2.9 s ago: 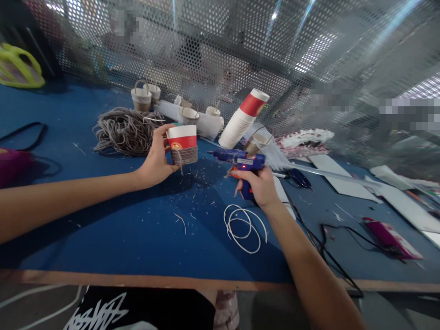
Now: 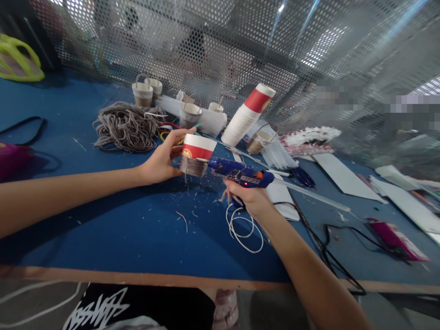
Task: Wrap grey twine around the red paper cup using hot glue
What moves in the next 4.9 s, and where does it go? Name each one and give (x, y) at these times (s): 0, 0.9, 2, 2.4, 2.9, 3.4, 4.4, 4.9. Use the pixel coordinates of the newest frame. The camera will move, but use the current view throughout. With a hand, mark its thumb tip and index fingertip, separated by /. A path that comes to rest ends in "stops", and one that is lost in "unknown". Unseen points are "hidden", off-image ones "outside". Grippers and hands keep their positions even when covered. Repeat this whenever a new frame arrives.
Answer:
red and white paper cup wrapped in grey twine: (197, 155) (195, 151) (191, 146) (191, 146) (186, 166) (187, 174) stops
blue hot glue gun: (243, 173) (245, 171) (247, 170) (236, 165) (227, 178) (223, 174) stops
left hand: (192, 175)/(192, 136) (192, 173)/(189, 133) (190, 171)/(182, 130) (189, 170)/(187, 123) (168, 168)/(196, 134) (169, 173)/(202, 144) stops
right hand: (221, 179)/(228, 187) (223, 178)/(231, 190) (225, 176)/(234, 186) (222, 174)/(237, 173) (225, 188)/(229, 159) (210, 203)/(207, 187) (221, 201)/(220, 197) (216, 202)/(211, 194)

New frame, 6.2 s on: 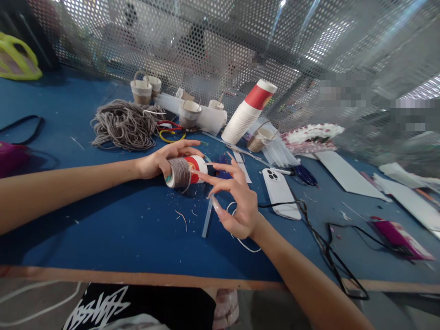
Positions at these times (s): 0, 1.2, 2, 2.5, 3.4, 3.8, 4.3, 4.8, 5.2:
red and white paper cup wrapped in grey twine: (186, 171) (186, 170) (185, 164) (185, 161) (187, 167) (186, 163) (185, 156) (185, 154) (187, 164)
left hand: (173, 173)/(200, 144) (173, 169)/(199, 144) (166, 163)/(194, 139) (166, 162)/(192, 137) (168, 167)/(197, 143) (166, 165)/(194, 137) (165, 158)/(190, 131) (166, 155)/(190, 133) (170, 166)/(196, 139)
right hand: (218, 204)/(212, 198) (217, 208)/(212, 203) (208, 206)/(198, 197) (206, 207)/(200, 204) (199, 205)/(203, 192) (205, 206)/(209, 198) (205, 204)/(208, 198) (214, 201)/(217, 200) (201, 204)/(205, 194)

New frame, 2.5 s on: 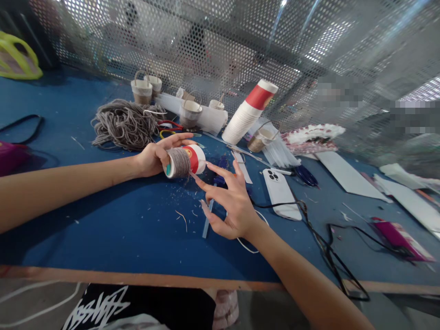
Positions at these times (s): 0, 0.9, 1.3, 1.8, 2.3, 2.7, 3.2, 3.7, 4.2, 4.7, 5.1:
red and white paper cup wrapped in grey twine: (185, 161) (187, 167) (187, 163) (185, 156) (185, 154) (187, 164) (185, 154) (184, 148) stops
left hand: (166, 162)/(193, 137) (168, 167)/(198, 143) (166, 165)/(194, 137) (165, 158)/(190, 131) (167, 155)/(190, 132) (171, 166)/(197, 139) (165, 156)/(189, 129) (166, 151)/(192, 125) (166, 152)/(192, 129) (165, 152)/(190, 128) (168, 151)/(190, 125)
right hand: (206, 207)/(201, 205) (199, 205)/(203, 192) (206, 207)/(209, 198) (205, 204)/(209, 198) (215, 202)/(217, 200) (201, 204)/(206, 194) (206, 203)/(211, 197) (202, 203)/(207, 201) (198, 206)/(205, 195) (196, 205)/(203, 198) (201, 202)/(208, 195)

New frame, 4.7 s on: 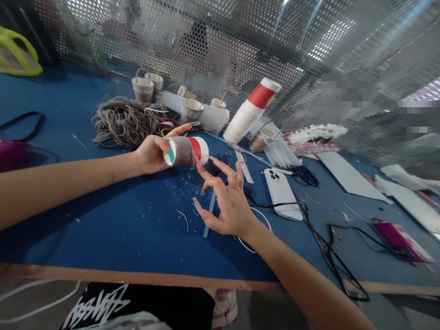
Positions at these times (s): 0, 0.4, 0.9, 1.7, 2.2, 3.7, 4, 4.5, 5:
red and white paper cup wrapped in grey twine: (186, 151) (187, 149) (186, 147) (187, 147) (188, 151) (191, 161) (202, 162) stops
left hand: (167, 151)/(191, 126) (169, 150)/(191, 124) (169, 148)/(188, 123) (169, 148)/(189, 123) (168, 149)/(193, 126) (176, 164)/(199, 147) (194, 161)/(197, 151) (187, 149)/(188, 158) (175, 101)/(165, 117)
right hand: (197, 204)/(204, 197) (202, 201)/(209, 195) (200, 203)/(199, 191) (196, 210)/(196, 200) (202, 203)/(210, 198) (247, 167)/(238, 165) (235, 176)/(228, 177) (236, 181)/(224, 181) (260, 163)/(251, 168)

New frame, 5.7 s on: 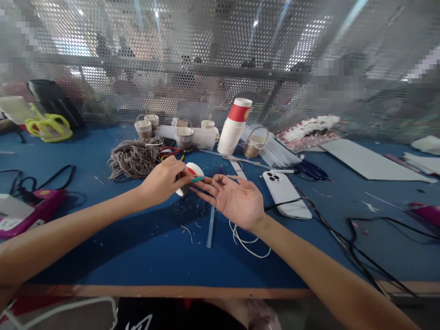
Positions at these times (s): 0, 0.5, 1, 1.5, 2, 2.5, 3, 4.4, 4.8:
left hand: (191, 174)/(183, 180) (173, 148)/(170, 159) (185, 163)/(186, 169) (186, 171)/(196, 176) (188, 174)/(193, 179) (179, 162)/(185, 165) (186, 163)/(184, 163) (183, 169)/(168, 169) (172, 147)/(160, 165)
right hand: (235, 175)/(221, 179) (236, 176)/(210, 168) (227, 179)/(196, 168) (220, 189)/(195, 170) (200, 205)/(191, 172) (203, 204)/(194, 170) (224, 186)/(194, 177) (232, 170)/(198, 177) (232, 166)/(204, 172)

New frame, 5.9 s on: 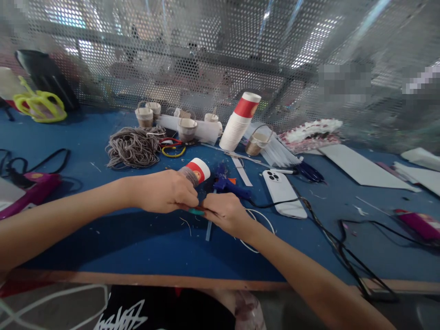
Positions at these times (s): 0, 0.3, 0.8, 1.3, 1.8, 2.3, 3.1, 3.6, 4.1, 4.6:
red and white paper cup wrapped in grey twine: (195, 174) (195, 174) (189, 171) (181, 157) (194, 176) (193, 177) (194, 178) (185, 163) (164, 171) (174, 171)
left hand: (189, 201)/(175, 208) (184, 154)/(173, 162) (184, 183)/(200, 160) (179, 181)/(182, 138) (193, 204)/(191, 160) (193, 203)/(194, 157) (194, 204)/(194, 161) (193, 184)/(184, 146) (127, 156)/(142, 153) (144, 140)/(147, 142)
right hand: (195, 210)/(204, 217) (213, 179)/(213, 194) (217, 170)/(215, 174) (220, 176)/(222, 163) (198, 206)/(208, 163) (200, 201)/(201, 180) (201, 199)/(209, 189) (213, 186)/(217, 187) (203, 169)/(204, 164) (165, 177)/(167, 162)

